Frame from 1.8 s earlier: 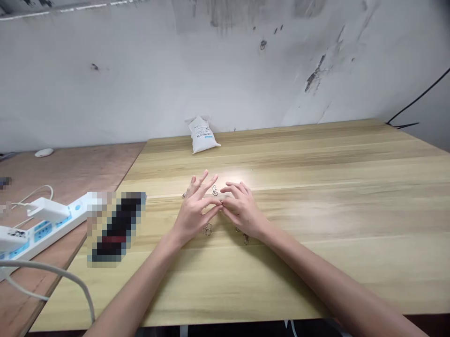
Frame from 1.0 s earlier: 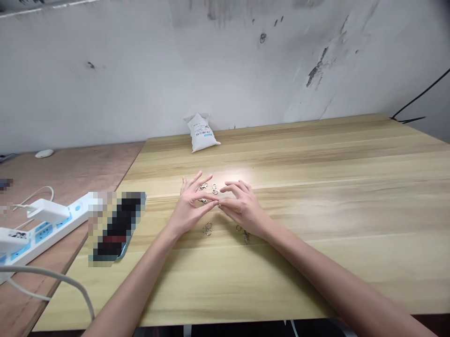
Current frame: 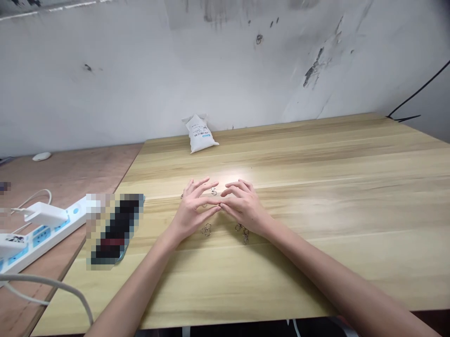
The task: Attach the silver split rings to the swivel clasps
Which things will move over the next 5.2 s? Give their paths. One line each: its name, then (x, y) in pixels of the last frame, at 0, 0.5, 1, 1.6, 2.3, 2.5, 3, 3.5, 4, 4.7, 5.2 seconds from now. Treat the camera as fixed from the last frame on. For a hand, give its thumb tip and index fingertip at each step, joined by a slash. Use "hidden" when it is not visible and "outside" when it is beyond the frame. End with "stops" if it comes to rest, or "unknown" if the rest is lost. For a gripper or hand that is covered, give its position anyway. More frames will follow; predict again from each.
silver split ring: (208, 227) (208, 227) (208, 227) (208, 227) (210, 217) (210, 217) (214, 217) (217, 208) (220, 208) (216, 204) (218, 205)
silver swivel clasp: (238, 227) (238, 227) (238, 227) (236, 226) (231, 217) (228, 218) (223, 212) (221, 210) (222, 210) (221, 201) (221, 202)
left hand: (219, 206)/(222, 205) (218, 205)/(217, 207) (216, 205)/(220, 210) (205, 218)/(205, 218) (210, 215)/(209, 218) (210, 222)/(208, 217) (212, 217)/(212, 218) (216, 205)/(218, 208) (220, 208)/(221, 209) (214, 203)/(212, 207) (215, 206)/(214, 208)
right hand: (222, 203)/(219, 205) (220, 210)/(218, 213) (226, 202)/(227, 213) (242, 226)/(244, 225) (239, 220)/(240, 222) (237, 219)/(238, 220) (231, 212)/(230, 215) (220, 207)/(221, 210) (225, 210)/(221, 211) (227, 198)/(223, 200) (226, 199)/(222, 201)

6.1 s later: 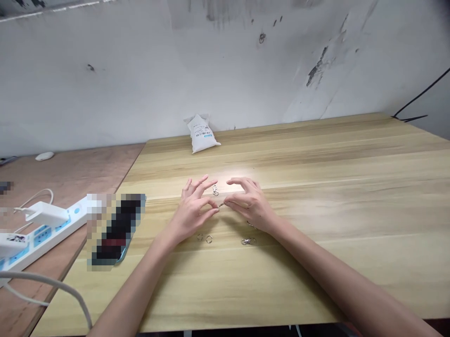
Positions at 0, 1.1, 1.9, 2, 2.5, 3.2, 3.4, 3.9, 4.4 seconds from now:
right hand: (227, 200)/(225, 203) (227, 205)/(225, 207) (226, 205)/(224, 208) (226, 205)/(224, 208) (226, 206)/(225, 209) (228, 208)/(226, 211) (229, 210)/(229, 212) (223, 205)/(224, 209) (226, 204)/(224, 207)

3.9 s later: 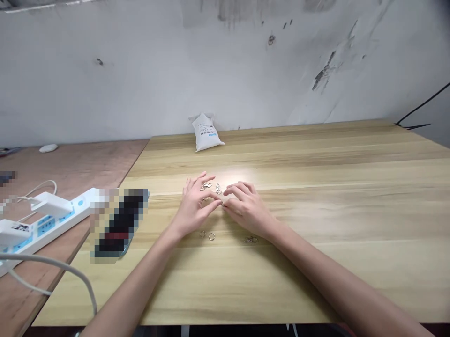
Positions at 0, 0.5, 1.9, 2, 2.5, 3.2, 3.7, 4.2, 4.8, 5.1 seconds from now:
silver split ring: (222, 201) (224, 207) (214, 202) (206, 193) hidden hidden hidden hidden hidden hidden
silver swivel clasp: (224, 205) hidden (219, 205) (206, 198) (197, 199) (197, 199) hidden hidden hidden hidden
silver split ring: (202, 234) (202, 234) (202, 234) (202, 234) (206, 230) (204, 229) (218, 220) stops
silver swivel clasp: (254, 224) (254, 224) (254, 224) (254, 224) (253, 223) (236, 208) (228, 214) (225, 216) (228, 206) (228, 208)
left hand: (219, 201)/(219, 204) (221, 206)/(219, 210) (210, 198)/(210, 200) (205, 193)/(205, 194) (209, 230)/(206, 228) (204, 228)/(203, 232) (218, 223)/(213, 226) (220, 222)/(220, 222) (220, 219)/(220, 221) (215, 218)/(219, 220)
right hand: (226, 203)/(227, 208) (229, 203)/(226, 205) (234, 201)/(230, 199) (239, 197)/(236, 196) (254, 222)/(259, 222) (242, 212)/(238, 210) (236, 211)/(239, 217) (231, 212)/(237, 221) (232, 206)/(230, 210) (233, 208)/(231, 209)

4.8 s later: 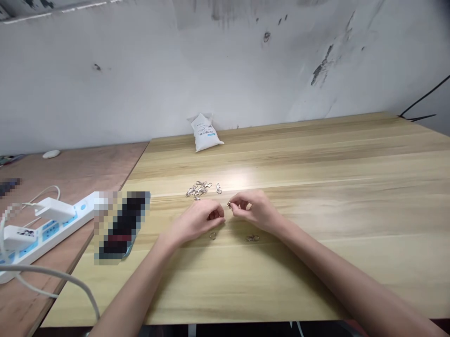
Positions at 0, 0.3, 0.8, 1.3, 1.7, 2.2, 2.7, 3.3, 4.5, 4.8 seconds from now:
silver split ring: (224, 221) (222, 220) (224, 212) (224, 210) (223, 209) (224, 209) (225, 208) (225, 204) (224, 203) (220, 204)
left hand: (221, 219)/(221, 221) (216, 219)/(220, 220) (220, 212)/(223, 216) (223, 210)/(223, 212) (221, 209)/(218, 212) (225, 213)/(220, 217) (224, 207)/(220, 212) (222, 205)/(222, 203) (222, 204)/(221, 207) (221, 202)/(219, 207)
right hand: (233, 206)/(230, 210) (234, 208)/(232, 209) (235, 208)/(232, 211) (234, 208)/(231, 211) (234, 205)/(232, 207) (234, 205)/(231, 207) (227, 216)/(221, 212) (225, 209)/(219, 209) (230, 203)/(230, 214) (225, 206)/(226, 213)

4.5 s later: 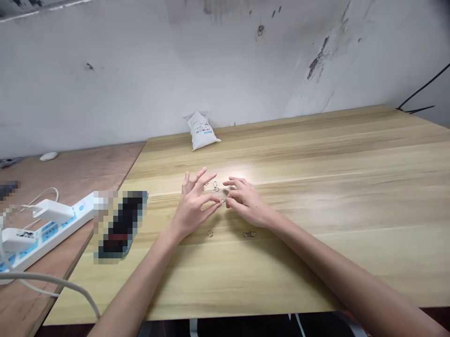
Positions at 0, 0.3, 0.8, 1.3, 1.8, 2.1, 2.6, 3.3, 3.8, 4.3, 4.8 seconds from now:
silver split ring: (221, 200) (218, 202) (203, 195) hidden hidden hidden hidden hidden hidden hidden hidden
silver split ring: (210, 233) (210, 233) (210, 233) (217, 227) (217, 225) (220, 218) (226, 202) stops
silver swivel clasp: (249, 234) (249, 234) (249, 234) (231, 222) (228, 220) (236, 194) (227, 196) (225, 197) (224, 198) (228, 193) (226, 192)
left hand: (219, 202)/(218, 204) (218, 200)/(216, 204) (204, 198)/(203, 199) (215, 226)/(217, 227) (214, 225)/(215, 225) (217, 217)/(217, 219) (226, 205)/(226, 204) stops
right hand: (227, 200)/(228, 211) (222, 203)/(223, 211) (237, 220)/(249, 219) (239, 222)/(242, 227) (236, 220)/(238, 223) (240, 202)/(242, 205) (231, 195)/(230, 197) (229, 199)/(228, 200) (224, 202)/(225, 206) (228, 192)/(230, 195) (229, 190)/(230, 193)

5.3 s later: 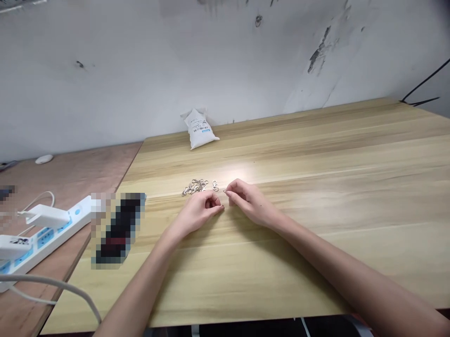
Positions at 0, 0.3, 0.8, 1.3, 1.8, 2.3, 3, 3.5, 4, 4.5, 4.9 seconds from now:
silver split ring: (223, 206) (220, 199) (220, 199) (221, 198) (221, 201) (224, 202) (219, 198) (223, 199) stops
silver swivel clasp: (225, 191) (227, 197) (229, 193) (227, 193) (224, 199) stops
left hand: (224, 207)/(220, 210) (217, 199)/(218, 202) (218, 202)/(216, 205) (220, 201)/(215, 205) (220, 201)/(216, 206) (221, 205)/(223, 203) (217, 196)/(217, 201) (221, 201)/(222, 203) (218, 198)/(218, 199) (220, 200)/(223, 199) (218, 198)/(223, 199)

